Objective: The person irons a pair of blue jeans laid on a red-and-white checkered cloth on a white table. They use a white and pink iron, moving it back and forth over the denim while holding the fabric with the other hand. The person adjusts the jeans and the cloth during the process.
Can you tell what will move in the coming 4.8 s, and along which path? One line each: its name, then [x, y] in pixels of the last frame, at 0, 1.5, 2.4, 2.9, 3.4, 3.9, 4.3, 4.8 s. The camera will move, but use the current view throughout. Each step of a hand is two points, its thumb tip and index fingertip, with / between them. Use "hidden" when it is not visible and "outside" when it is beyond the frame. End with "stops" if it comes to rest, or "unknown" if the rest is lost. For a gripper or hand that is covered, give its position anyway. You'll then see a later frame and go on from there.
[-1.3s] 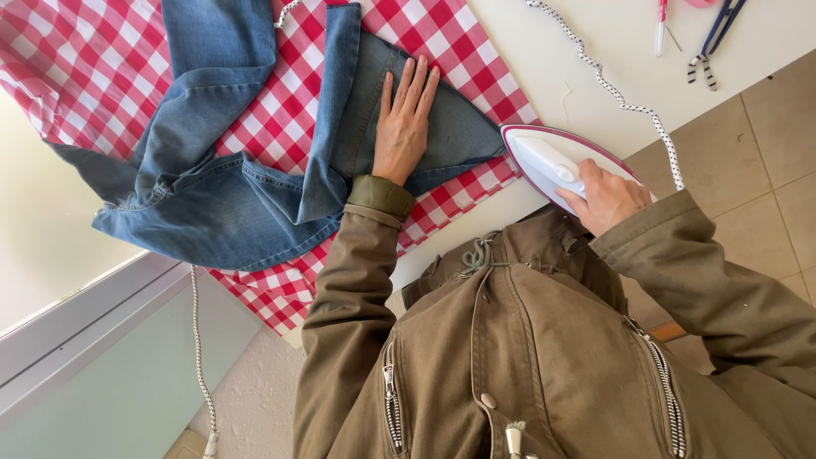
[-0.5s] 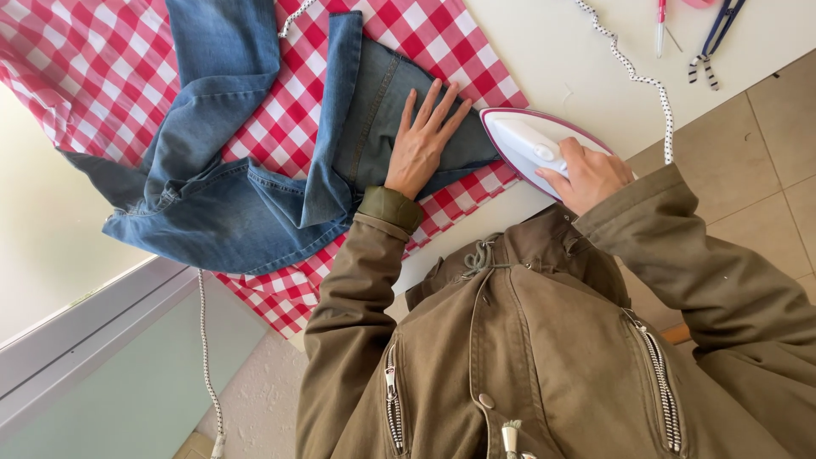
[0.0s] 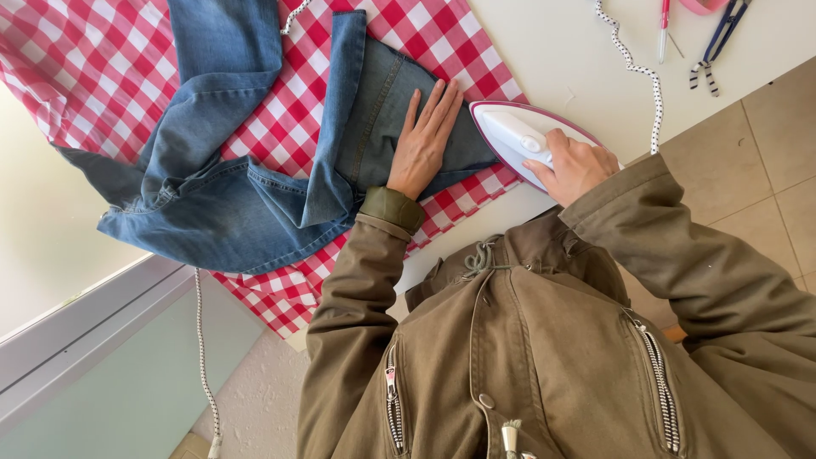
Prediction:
white and pink iron: [533, 144] [528, 137] [507, 122] [493, 113] [480, 103] [484, 100] [475, 92] [464, 97]
left hand: [438, 126]/[461, 91] [437, 127]/[461, 93] [430, 122]/[415, 74] [413, 113]/[400, 61] [400, 97]/[382, 52] [396, 102]/[410, 51] [398, 102]/[393, 40] [326, 222]/[322, 207]
right hand: [527, 163]/[556, 145] [524, 157]/[551, 137] [502, 142]/[529, 121] [485, 130]/[513, 108] [474, 119]/[501, 97] [477, 115]/[505, 92] [471, 103]/[496, 78] [455, 96]/[479, 68]

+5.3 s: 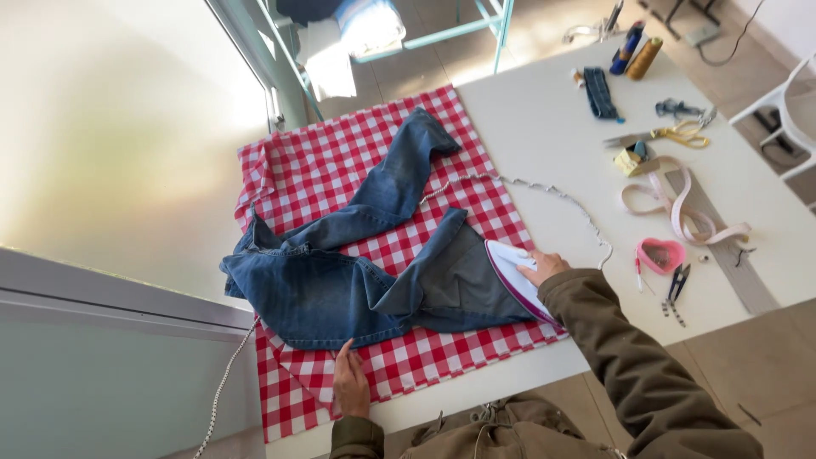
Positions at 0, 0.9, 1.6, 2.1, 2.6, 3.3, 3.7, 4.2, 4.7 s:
white and pink iron: [522, 278] [508, 254] [511, 253] [510, 250] stops
right hand: [518, 266]/[530, 253] [501, 242]/[516, 229] [505, 243]/[520, 228] [506, 238]/[521, 224] stops

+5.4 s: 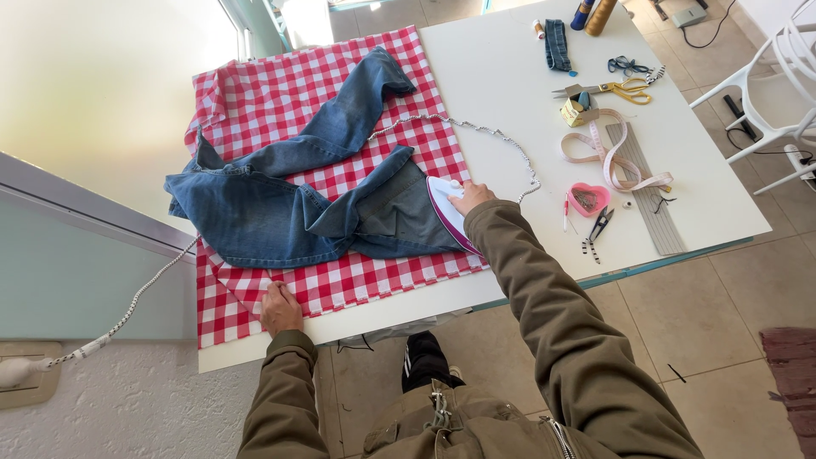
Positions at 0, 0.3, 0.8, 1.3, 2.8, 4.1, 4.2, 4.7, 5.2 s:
white and pink iron: [453, 209] [453, 209] [453, 211] [454, 212] [477, 220] [529, 271] [530, 259] [473, 221] [469, 222]
left hand: [283, 286]/[280, 284] [283, 285]/[281, 284] [282, 285]/[281, 284] [283, 285]/[282, 284] [432, 201]/[438, 178] [421, 216]/[448, 198] [420, 217]/[447, 200] [418, 214]/[435, 189] [417, 213]/[426, 176]
right hand: [449, 197]/[465, 187] [449, 196]/[466, 186] [449, 198]/[466, 189] [451, 199]/[466, 191] [473, 215]/[484, 208] [525, 270]/[541, 266] [529, 258]/[546, 257] [468, 220]/[484, 217] [465, 223]/[480, 218]

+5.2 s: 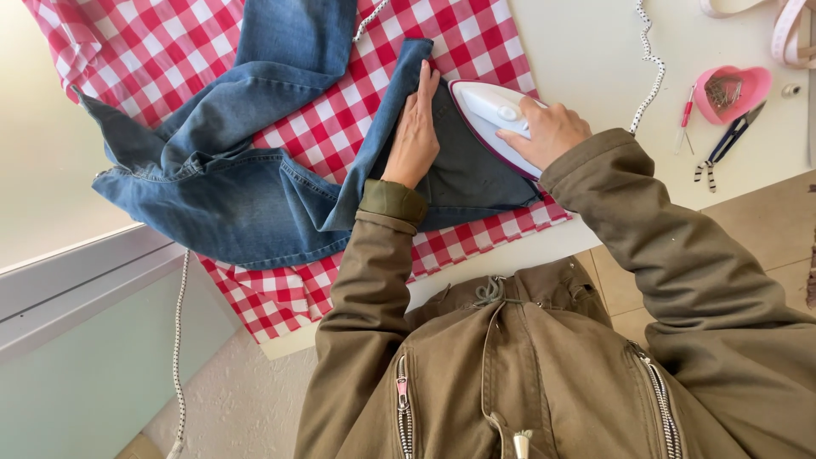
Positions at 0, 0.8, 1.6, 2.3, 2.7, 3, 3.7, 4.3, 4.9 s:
white and pink iron: [506, 126] [506, 129] [479, 101] [490, 104] [489, 102] [487, 99] [489, 94] stops
left hand: [424, 120]/[425, 62] [405, 116]/[428, 65] [411, 113]/[413, 47] [415, 113]/[399, 46] [411, 111]/[395, 44] [409, 110]/[394, 42] [410, 103]/[399, 31] stops
right hand: [500, 135]/[522, 109] [503, 138]/[526, 112] [470, 108]/[494, 81] [477, 94]/[495, 61] [478, 88]/[498, 56] [476, 89]/[495, 57] [478, 83]/[498, 54] stops

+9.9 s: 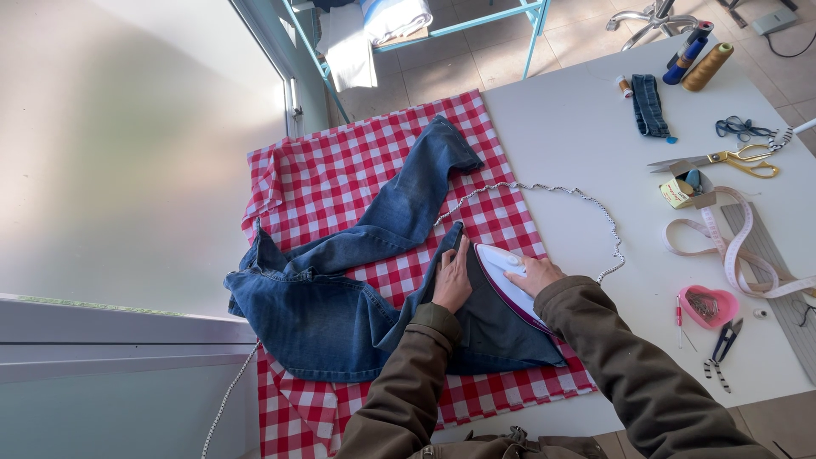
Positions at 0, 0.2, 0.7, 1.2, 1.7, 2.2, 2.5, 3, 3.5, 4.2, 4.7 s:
left hand: [461, 277]/[462, 235] [461, 277]/[463, 236] [461, 279]/[463, 237] [460, 280]/[463, 238] [461, 283]/[462, 244] [461, 289]/[462, 247] [461, 290]/[462, 249] stops
right hand: [507, 273]/[520, 261] [507, 273]/[519, 261] [507, 273]/[519, 262] [505, 276]/[520, 265] [505, 282]/[516, 270] [507, 286]/[523, 277] stops

